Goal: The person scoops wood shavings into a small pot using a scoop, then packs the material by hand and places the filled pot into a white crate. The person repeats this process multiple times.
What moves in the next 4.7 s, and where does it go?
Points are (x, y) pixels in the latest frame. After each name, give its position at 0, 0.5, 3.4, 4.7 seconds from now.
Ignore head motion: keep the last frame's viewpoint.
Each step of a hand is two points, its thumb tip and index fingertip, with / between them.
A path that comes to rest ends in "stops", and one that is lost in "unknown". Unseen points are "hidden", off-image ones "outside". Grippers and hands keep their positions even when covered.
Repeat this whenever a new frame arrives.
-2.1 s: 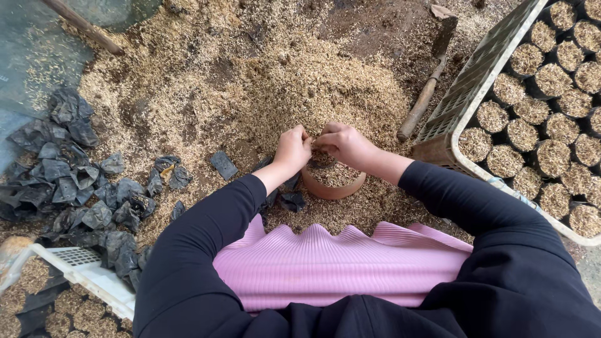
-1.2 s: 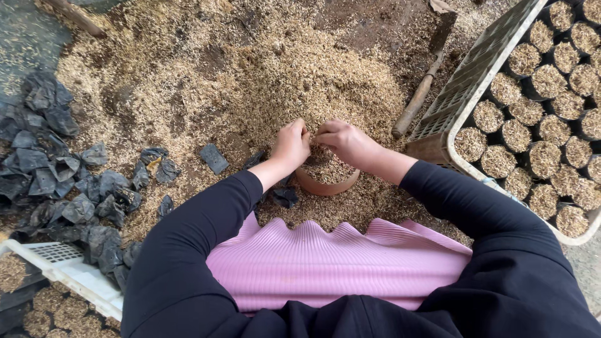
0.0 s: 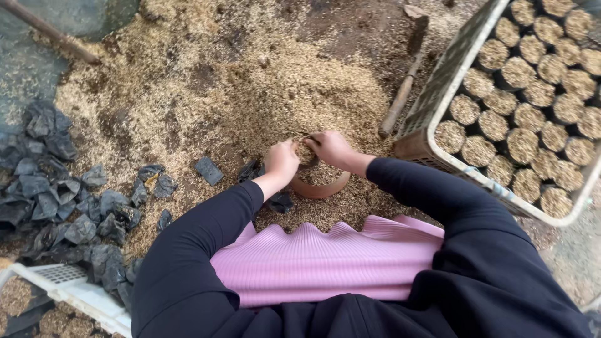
black polybag pot filled with shavings: (305, 152) (347, 131) hidden hidden
left hand: (295, 145)/(292, 140) (340, 114)/(330, 127) (439, 115)/(436, 91) (267, 190)/(270, 168)
right hand: (307, 143)/(311, 147) (352, 115)/(359, 122) unknown

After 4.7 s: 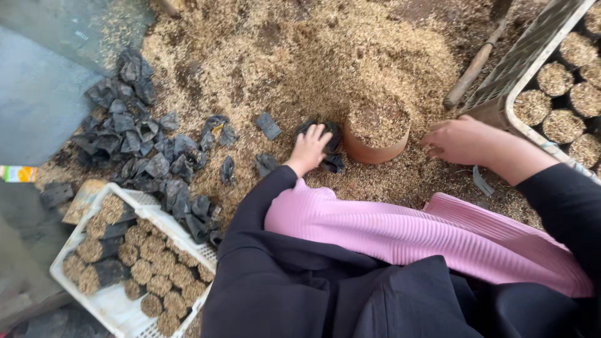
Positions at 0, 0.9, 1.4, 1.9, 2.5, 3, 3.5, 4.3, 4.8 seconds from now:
empty black polybag: (321, 132) (369, 81) (377, 75) (361, 77) (348, 87) (275, 141) (258, 152) (255, 157) (278, 124)
crumpled black polybag: hidden (305, 162) (305, 162) (305, 162) (305, 162) (305, 162) (305, 162) (304, 148) (310, 132)
left hand: (322, 151)/(328, 130) (358, 72)/(352, 70) (365, 75)/(363, 64) (342, 83)/(340, 76) (335, 88)/(329, 88) (267, 132)/(262, 132) (250, 143)/(247, 143) (244, 153)/(240, 150) (287, 123)/(283, 122)
right hand: (428, 156)/(419, 143) (378, 85)/(382, 72) (387, 75)/(392, 64) (376, 80)/(380, 62) (362, 89)/(368, 75) (338, 175)/(320, 169) (336, 167)/(329, 169) (308, 147)/(304, 139) (316, 128)/(314, 123)

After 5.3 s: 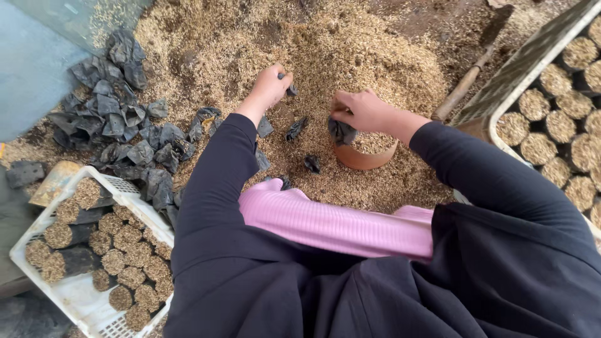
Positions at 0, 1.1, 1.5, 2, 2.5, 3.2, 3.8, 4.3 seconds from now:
crumpled black polybag: (341, 130) (356, 70) (353, 56) (363, 71) (363, 84) (355, 82) (346, 85) (325, 96)
left hand: (295, 76)/(288, 84) (355, 72)/(348, 64) (340, 57)/(341, 55) (359, 58)/(358, 77) (357, 61)/(352, 68) (341, 73)/(335, 77) (327, 95)/(338, 91) (307, 100)/(313, 86)
right hand: (333, 116)/(333, 105) (382, 62)/(381, 60) (372, 64)/(374, 55) (372, 86)/(374, 65) (372, 86)/(374, 68) (357, 88)/(366, 70) (358, 91)/(357, 70) (354, 89)/(341, 84)

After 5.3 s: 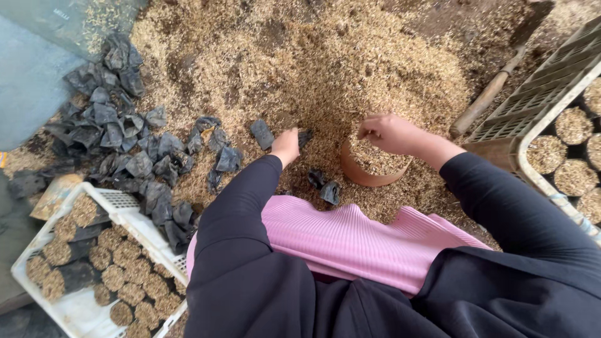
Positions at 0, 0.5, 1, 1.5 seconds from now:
crumpled black polybag: (335, 114) (337, 117) (302, 113) outside
twisted black polybag scrap: (303, 139) (338, 118) (301, 117) outside
left hand: (299, 148)/(295, 134) (329, 124)/(330, 118) (288, 112)/(281, 101) outside
right hand: (367, 137)/(362, 138) (347, 122)/(348, 113) (334, 131)/(333, 120) (355, 159)/(345, 150)

